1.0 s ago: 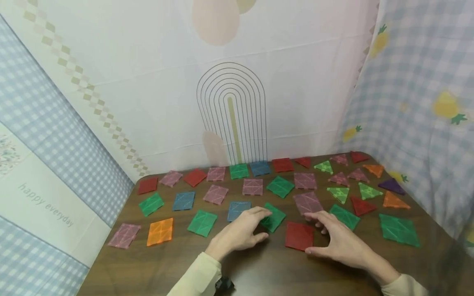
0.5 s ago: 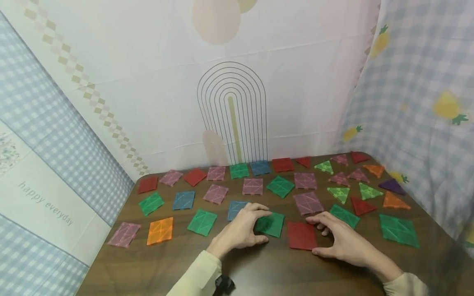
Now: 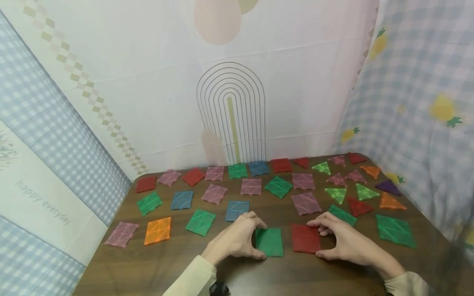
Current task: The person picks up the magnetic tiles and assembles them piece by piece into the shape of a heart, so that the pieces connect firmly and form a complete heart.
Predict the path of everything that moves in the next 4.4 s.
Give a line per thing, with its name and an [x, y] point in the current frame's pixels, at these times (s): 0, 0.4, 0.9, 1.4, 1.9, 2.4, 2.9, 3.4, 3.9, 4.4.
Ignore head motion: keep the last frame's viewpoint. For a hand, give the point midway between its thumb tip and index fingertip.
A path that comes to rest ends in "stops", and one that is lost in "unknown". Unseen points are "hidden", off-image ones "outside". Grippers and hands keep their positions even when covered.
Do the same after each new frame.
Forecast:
green square magnetic tile: [269, 242] [263, 260] [265, 263] [271, 270] stops
red square magnetic tile: [306, 238] [305, 249] [294, 263] [298, 265] [299, 265] [299, 265] [298, 265] [299, 269] stops
blue square magnetic tile: [237, 210] [237, 210] [237, 210] [237, 210] [239, 212] [258, 229] [263, 237] [263, 237] [263, 239] [264, 242]
green square magnetic tile: [342, 215] [342, 215] [342, 215] [342, 215] [342, 215] [342, 215] [342, 215] [342, 215] [338, 219] [327, 234]
left hand: [269, 242] [263, 262] [265, 266] [245, 212] [238, 210] [257, 227] [261, 237] [260, 238] [260, 240] [262, 244]
right hand: [311, 236] [309, 247] [300, 260] [304, 261] [307, 260] [306, 260] [305, 261] [333, 207] [339, 221] [329, 237]

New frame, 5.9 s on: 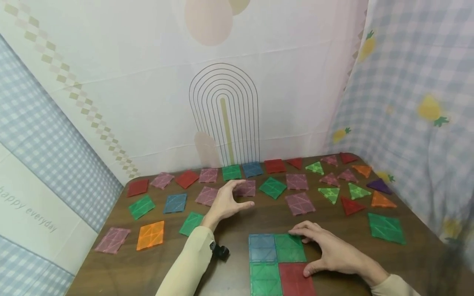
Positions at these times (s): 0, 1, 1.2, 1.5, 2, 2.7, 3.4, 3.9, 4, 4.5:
pink-purple square magnetic tile: [245, 187] [247, 198] [249, 203] [250, 204] [250, 209] [259, 225] stops
pink-purple square magnetic tile: [300, 204] [300, 204] [300, 204] [300, 204] [300, 204] [300, 204] [300, 204] [303, 212] [303, 213] [307, 215]
left hand: [251, 192] [248, 201] [247, 204] [246, 205] [246, 212] [253, 230] stops

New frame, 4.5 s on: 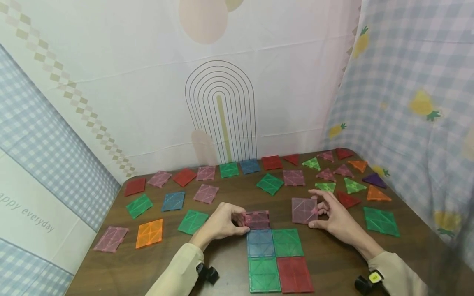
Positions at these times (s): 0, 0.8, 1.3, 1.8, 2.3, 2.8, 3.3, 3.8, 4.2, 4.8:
green square magnetic tile: [264, 275] [264, 275] [264, 275] [264, 275] [264, 275] [264, 275] [264, 275] [264, 275] [269, 263] [278, 250]
red square magnetic tile: [295, 274] [295, 274] [295, 274] [295, 274] [295, 274] [295, 274] [295, 274] [295, 274] [299, 263] [307, 253]
blue square magnetic tile: [261, 243] [261, 243] [261, 243] [261, 243] [261, 243] [261, 243] [261, 243] [261, 243] [266, 234] [276, 224]
green square magnetic tile: [287, 243] [287, 243] [287, 243] [287, 243] [287, 243] [287, 243] [287, 243] [287, 243] [292, 233] [301, 225]
pink-purple square magnetic tile: [256, 220] [257, 221] [257, 222] [258, 222] [258, 222] [258, 222] [258, 222] [258, 222] [263, 214] [274, 205]
pink-purple square magnetic tile: [304, 210] [285, 220] [285, 221] [285, 220] [285, 220] [285, 221] [284, 221] [285, 220] [289, 212] [299, 205]
green square magnetic tile: [193, 222] [193, 222] [193, 222] [193, 222] [195, 221] [205, 223] [236, 236] [245, 236] [251, 228] [261, 217]
left hand: [250, 227] [251, 227] [246, 219] [207, 209] [199, 218] [209, 221] [236, 235] [246, 236] [253, 227] [260, 192]
right hand: [310, 207] [291, 218] [291, 222] [291, 222] [292, 222] [292, 222] [292, 222] [295, 226] [299, 222] [310, 214]

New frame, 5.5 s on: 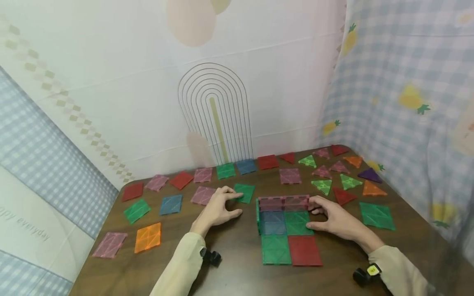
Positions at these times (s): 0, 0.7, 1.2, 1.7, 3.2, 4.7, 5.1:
green square magnetic tile: [276, 249] [276, 249] [276, 249] [276, 249] [258, 248] [252, 248] [252, 248]
red square magnetic tile: [304, 250] [304, 250] [304, 250] [304, 250] [285, 244] [277, 243] [277, 243]
blue square magnetic tile: [273, 223] [273, 223] [273, 223] [273, 223] [253, 223] [245, 222] [245, 222]
green square magnetic tile: [298, 223] [298, 223] [298, 223] [298, 223] [276, 219] [268, 218] [268, 218]
pink-purple square magnetic tile: [271, 204] [271, 204] [271, 204] [271, 204] [248, 205] [241, 205] [241, 205]
pink-purple square magnetic tile: [296, 203] [296, 203] [296, 203] [296, 203] [271, 200] [264, 199] [264, 199]
green square magnetic tile: [258, 216] [258, 216] [258, 216] [258, 216] [237, 219] [230, 220] [230, 219]
green square magnetic tile: [244, 193] [233, 209] [233, 222] [248, 239] [241, 244] [234, 244] [234, 244]
green square magnetic tile: [377, 216] [377, 216] [377, 216] [377, 216] [377, 216] [374, 217] [366, 213]
left hand: [244, 202] [239, 208] [241, 222] [249, 236] [239, 226] [233, 225] [233, 225]
right hand: [306, 212] [306, 212] [306, 212] [306, 212] [284, 209] [377, 216] [365, 212]

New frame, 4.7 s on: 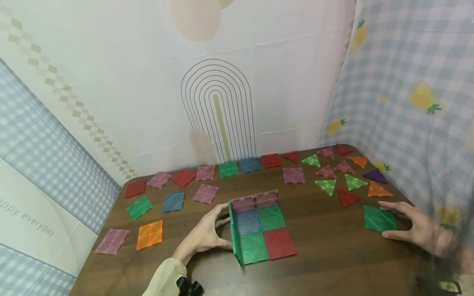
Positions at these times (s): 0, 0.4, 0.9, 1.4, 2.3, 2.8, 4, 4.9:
green square magnetic tile: [254, 247] [254, 247] [254, 247] [254, 247] [254, 247] [254, 247] [254, 247] [267, 237]
red square magnetic tile: [280, 243] [280, 243] [280, 243] [280, 243] [280, 243] [280, 243] [280, 243] [292, 236]
blue square magnetic tile: [248, 222] [248, 222] [248, 222] [248, 222] [248, 222] [248, 222] [248, 222] [262, 214]
green square magnetic tile: [271, 218] [271, 218] [271, 218] [271, 218] [271, 218] [271, 218] [271, 218] [285, 212]
pink-purple square magnetic tile: [243, 204] [243, 204] [243, 204] [243, 204] [243, 204] [243, 204] [243, 204] [260, 195]
pink-purple square magnetic tile: [267, 199] [267, 199] [267, 199] [267, 199] [267, 199] [267, 199] [267, 199] [283, 194]
green square magnetic tile: [233, 219] [232, 219] [232, 218] [233, 218] [233, 218] [232, 218] [232, 218] [248, 208]
green square magnetic tile: [236, 243] [236, 243] [237, 244] [237, 244] [237, 243] [236, 243] [237, 243] [250, 231]
green square magnetic tile: [379, 219] [372, 215] [307, 210] [284, 208] [284, 208] [284, 208] [284, 208] [299, 203]
pink-purple square magnetic tile: [294, 175] [294, 175] [294, 175] [294, 175] [293, 176] [302, 198] [295, 233] [309, 228]
left hand: [235, 224] [236, 224] [236, 224] [236, 224] [236, 223] [235, 222] [235, 222] [250, 212]
right hand: [382, 218] [371, 214] [309, 208] [286, 206] [296, 183] [299, 205] [298, 231] [306, 218]

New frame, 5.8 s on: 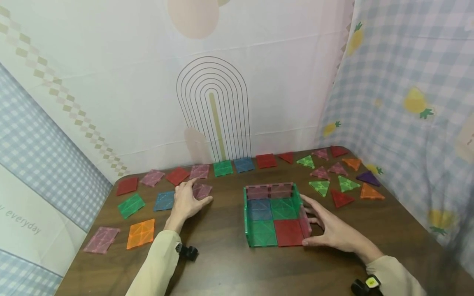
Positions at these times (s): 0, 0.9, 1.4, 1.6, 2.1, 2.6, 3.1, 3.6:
pink-purple square magnetic tile: [201, 192] [212, 193] [226, 184] [242, 192] [280, 227] [296, 244] [295, 239] [294, 238]
left hand: [206, 187] [209, 191] [223, 184] [236, 192] [273, 226] [290, 242] [290, 238] [293, 234]
right hand: [302, 215] [302, 215] [303, 216] [303, 216] [308, 205] stops

